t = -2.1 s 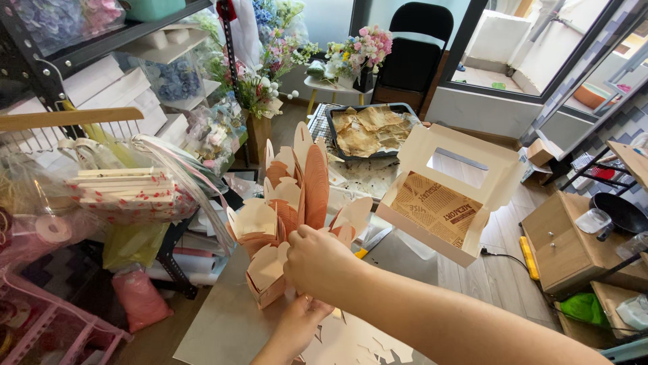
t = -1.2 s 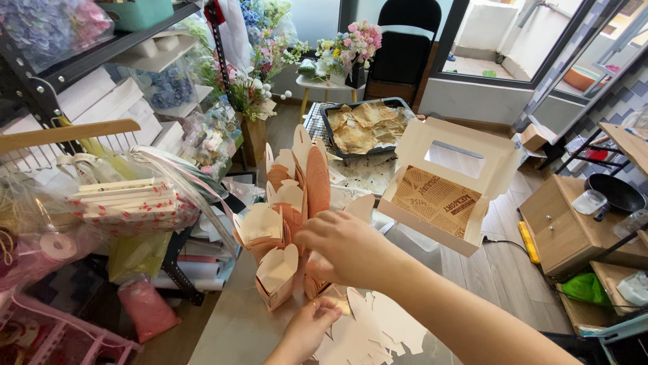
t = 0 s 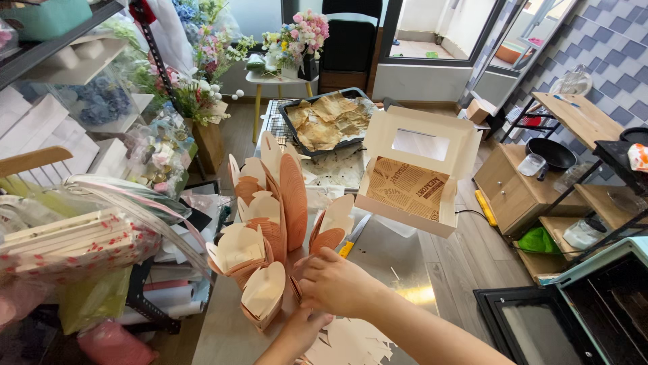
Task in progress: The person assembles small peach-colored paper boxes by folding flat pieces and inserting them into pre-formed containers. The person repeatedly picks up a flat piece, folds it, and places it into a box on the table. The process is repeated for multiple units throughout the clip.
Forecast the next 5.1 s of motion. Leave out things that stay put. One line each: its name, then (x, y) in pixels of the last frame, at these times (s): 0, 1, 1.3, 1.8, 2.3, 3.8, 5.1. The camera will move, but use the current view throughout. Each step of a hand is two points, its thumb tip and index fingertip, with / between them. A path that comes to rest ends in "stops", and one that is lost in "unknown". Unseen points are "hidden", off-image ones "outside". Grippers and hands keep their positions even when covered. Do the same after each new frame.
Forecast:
peach paper box: (301, 278) (321, 276) stops
peach paper box: hidden (365, 317) (365, 317) (367, 317) (380, 306) (393, 334) (367, 277)
left hand: (331, 316)/(328, 306) outside/(334, 324) outside/(334, 322) outside/(334, 323) (361, 331)/(339, 293) (378, 314)/(386, 305) (365, 297)/(371, 292)
right hand: (308, 305)/(314, 290) (381, 319)/(401, 299) (387, 315)/(399, 290) (389, 319)/(404, 299) (417, 289)/(424, 266) (403, 325)/(409, 286) (409, 301)/(416, 290)

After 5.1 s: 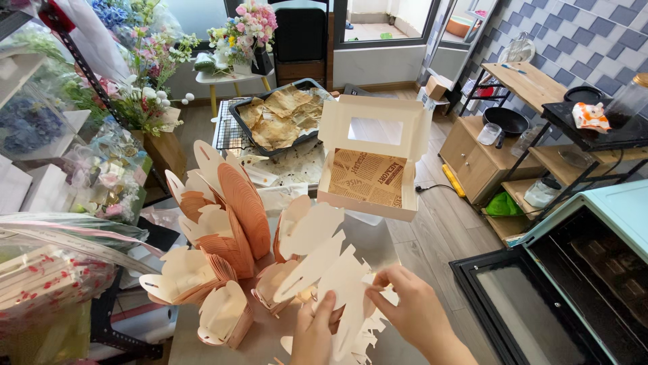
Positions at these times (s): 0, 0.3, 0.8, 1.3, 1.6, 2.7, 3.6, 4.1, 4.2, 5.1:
peach paper box: (329, 274) (331, 278) (346, 298) (332, 297) (334, 304) (356, 293) (363, 314) (361, 308) (360, 310) (365, 313)
left hand: (331, 294)/(338, 287) (328, 297)/(333, 290) (354, 312)/(351, 310) (317, 288)/(327, 283) (322, 294)/(336, 287) (289, 285)/(320, 265) (350, 292)/(346, 294) (344, 290)/(349, 286) (345, 294)/(350, 287) (356, 293)/(362, 283)
right hand: (371, 292)/(378, 279) (367, 296)/(373, 282) (357, 275)/(359, 260) (347, 292)/(354, 284) (338, 291)/(338, 276) (399, 286)/(389, 294) (400, 306)/(392, 291) (408, 304)/(397, 293) (408, 301)/(399, 291) (397, 307)/(393, 290)

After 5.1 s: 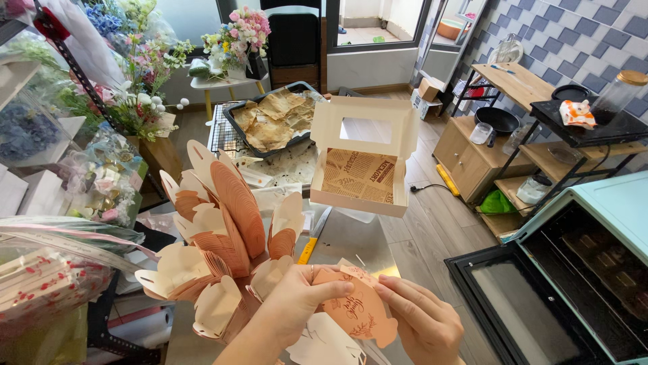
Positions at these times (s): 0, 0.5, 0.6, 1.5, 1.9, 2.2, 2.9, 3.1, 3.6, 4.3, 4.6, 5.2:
peach paper box: (355, 305) (351, 301) (354, 302) (344, 322) (337, 321) (335, 314) (328, 314) (323, 308) (289, 272) (258, 281) (268, 273) (268, 273)
peach paper box: hidden hidden hidden hidden hidden hidden hidden hidden hidden hidden (327, 314) (342, 310)
left hand: (347, 286)/(353, 278) (342, 281)/(346, 271) (347, 284)/(352, 276) (352, 313)/(327, 303) (339, 307)/(327, 276) (333, 297)/(333, 292) (359, 329)/(330, 320) (345, 317)/(318, 314) (270, 331)/(260, 325) (263, 361)/(255, 355) (286, 327)/(273, 307) (327, 343)/(318, 321)
right hand: (386, 299)/(382, 282) (386, 296)/(381, 282) (381, 300)/(375, 282) (355, 299)/(367, 292) (353, 305)/(371, 303) (352, 293)/(353, 283) (344, 313)/(333, 293) (342, 313)/(333, 282) (312, 290)/(286, 261) (270, 293)/(266, 284) (309, 255)/(307, 246) (349, 300)/(355, 268)

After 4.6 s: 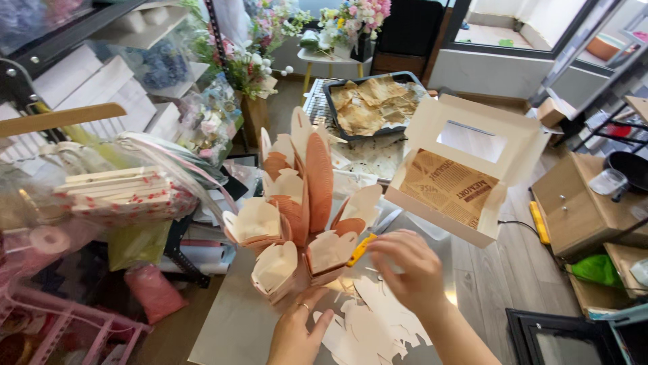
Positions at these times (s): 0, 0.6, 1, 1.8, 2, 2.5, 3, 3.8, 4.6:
peach paper box: (373, 319) (385, 321) (385, 322) (394, 349) (378, 311) (383, 340) (348, 295) (367, 301) (376, 325)
left hand: (330, 313)/(323, 290) (361, 346)/(358, 321) (360, 362)/(363, 323) (377, 314)/(380, 312) (374, 306)/(377, 303) (388, 329)/(396, 314) (371, 321)/(367, 312) (388, 344)/(390, 332) (355, 312)/(365, 311)
right hand: (378, 256)/(378, 246) (395, 315)/(411, 286) (407, 305)/(415, 287) (397, 332)/(395, 311) (397, 329)/(395, 300) (399, 327)/(397, 321) (391, 318)/(391, 330) (398, 309)/(404, 294) (392, 325)/(395, 312)

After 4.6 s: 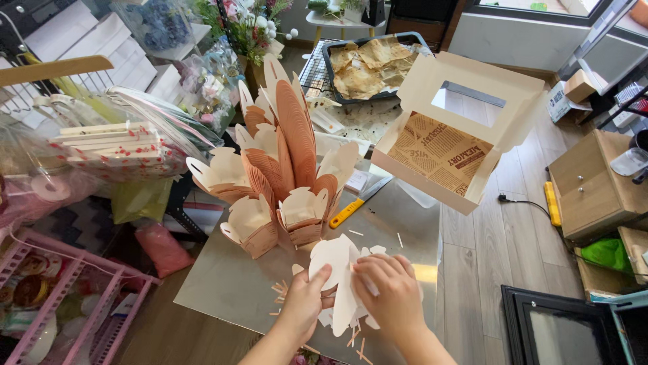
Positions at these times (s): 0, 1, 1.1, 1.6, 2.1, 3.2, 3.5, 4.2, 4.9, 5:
peach paper box: (342, 279) (349, 285) (345, 281) (360, 315) (349, 293) (342, 320) (337, 327) (347, 313) (352, 299) (352, 299)
left hand: (325, 267)/(338, 267) (310, 269)/(322, 268) (298, 269)/(311, 262) (350, 316)/(350, 286) (332, 273)/(340, 270) (338, 301)/(343, 281) (342, 308)/(319, 301) (348, 290)/(343, 283) (357, 318)/(340, 277) (356, 318)/(338, 277)
right hand: (356, 278)/(360, 267) (374, 266)/(384, 235) (385, 274)/(387, 260) (380, 291)/(373, 271) (390, 292)/(383, 277) (373, 294)/(366, 263) (354, 306)/(369, 303) (358, 283)/(349, 279) (361, 292)/(356, 283) (360, 293)/(355, 282)

